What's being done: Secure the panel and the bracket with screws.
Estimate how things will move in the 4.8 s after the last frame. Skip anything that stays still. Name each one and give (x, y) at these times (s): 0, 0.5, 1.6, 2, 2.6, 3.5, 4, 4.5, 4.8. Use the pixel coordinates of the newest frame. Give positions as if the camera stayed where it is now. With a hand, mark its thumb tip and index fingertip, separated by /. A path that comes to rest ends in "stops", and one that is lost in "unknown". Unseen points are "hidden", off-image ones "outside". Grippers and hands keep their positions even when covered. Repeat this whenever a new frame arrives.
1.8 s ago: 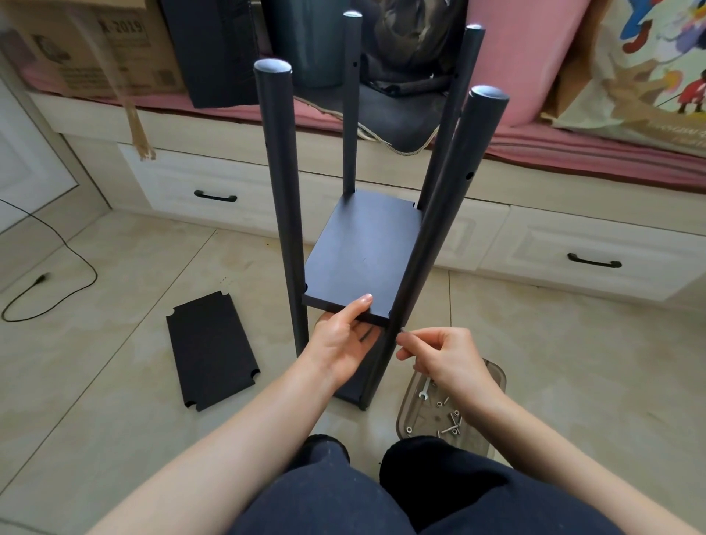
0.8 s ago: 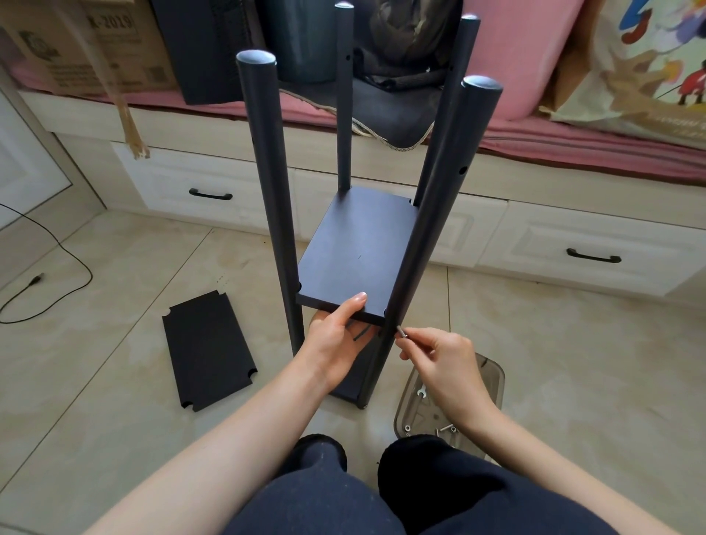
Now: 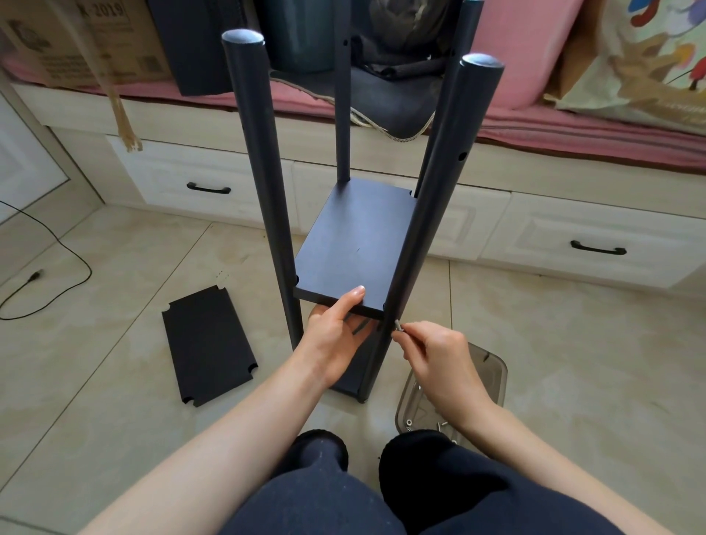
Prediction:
left hand: (365, 290)/(361, 279) (365, 290)/(361, 277) (371, 295)/(369, 281) (379, 299)/(388, 301) (380, 296)/(390, 294) (379, 293)/(390, 291) (362, 274)/(367, 263) (364, 281)/(373, 270) (360, 275)/(366, 266)

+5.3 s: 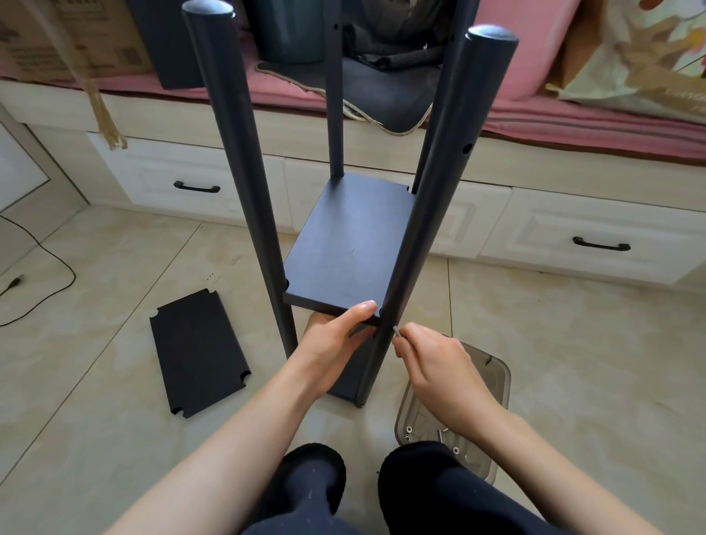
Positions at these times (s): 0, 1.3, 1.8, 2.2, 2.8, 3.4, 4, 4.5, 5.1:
silver screw: (397, 332) (411, 335) (405, 330) hidden hidden hidden hidden hidden hidden
left hand: (373, 301)/(380, 297) (381, 295)/(385, 285) (378, 303)/(383, 293) (380, 303)/(387, 293) (358, 320)/(355, 328) (398, 329)/(388, 289) (401, 327)/(396, 261) (397, 329)/(390, 264) (400, 328)/(391, 264)
right hand: (397, 338)/(407, 358) (416, 339)/(422, 359) (404, 334)/(411, 344) (392, 336)/(408, 321) (386, 334)/(373, 281) (394, 320)/(378, 274) (384, 250)/(396, 249) (382, 248)/(387, 250) (443, 333)/(432, 335)

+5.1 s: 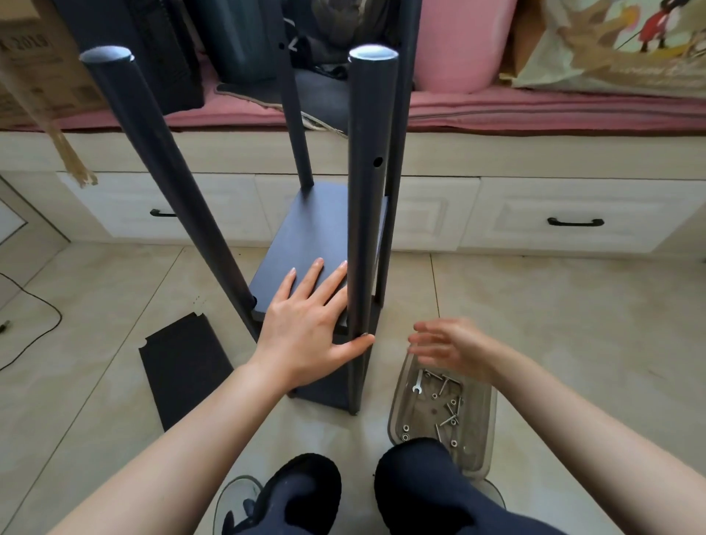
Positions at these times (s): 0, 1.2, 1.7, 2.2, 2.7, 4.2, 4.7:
black metal shelf rack: (320, 252) (332, 254) (330, 256) (327, 255) (326, 254) (174, 348) (173, 370)
small silver nut: hidden hidden (421, 387) (399, 415) hidden hidden (254, 385)
left hand: (371, 331)/(358, 269) (372, 328)/(358, 270) (375, 328)/(362, 269) (376, 330)/(358, 271) (377, 331)/(361, 270) (183, 409)/(167, 368) (182, 431)/(174, 403)
right hand: (423, 329)/(413, 332) (416, 421)/(411, 416) (405, 387)/(406, 385) (395, 418)/(395, 414) (398, 375)/(397, 376) (259, 376)/(262, 381) (250, 390)/(251, 396)

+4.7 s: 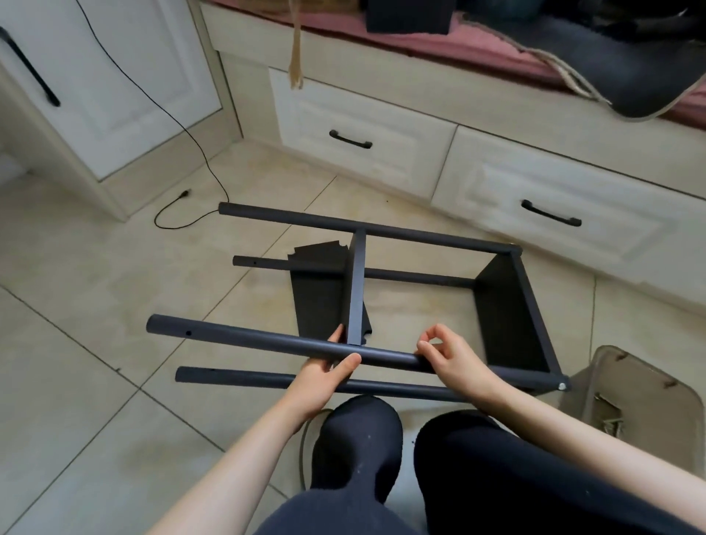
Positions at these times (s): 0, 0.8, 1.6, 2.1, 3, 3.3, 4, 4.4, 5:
silver screw: hidden (350, 349) (355, 359) (357, 366) stops
small silver nut: (425, 339) (420, 336) (422, 345) (383, 338) (375, 344) (365, 352) hidden hidden hidden
left hand: (360, 353)/(340, 321) (356, 345)/(310, 357) (366, 367)/(367, 321) (367, 368)/(373, 320) (366, 370)/(371, 326) stops
right hand: (418, 342)/(419, 348) (415, 335)/(415, 342) (419, 345)/(419, 350) (383, 336)/(382, 339) (377, 348)/(370, 345) (361, 351)/(364, 346) (357, 355)/(361, 359) stops

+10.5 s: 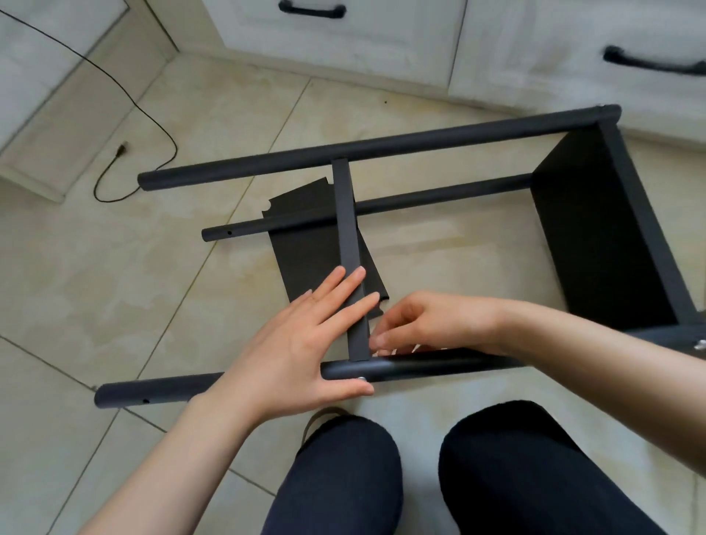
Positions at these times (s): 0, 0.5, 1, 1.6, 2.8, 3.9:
black metal shelf rack: (351, 260) (349, 265) (349, 262) (402, 201) outside outside
silver screw: (362, 378) (361, 380) (356, 357) (447, 310) outside hidden
left hand: (375, 387)/(380, 290) (291, 395)/(285, 358) (240, 359)/(237, 343) (192, 251)/(200, 236) (452, 296)/(498, 289) outside
right hand: (372, 343)/(368, 355) (388, 373)/(373, 350) (387, 349)/(373, 332) (435, 306)/(431, 297) outside outside

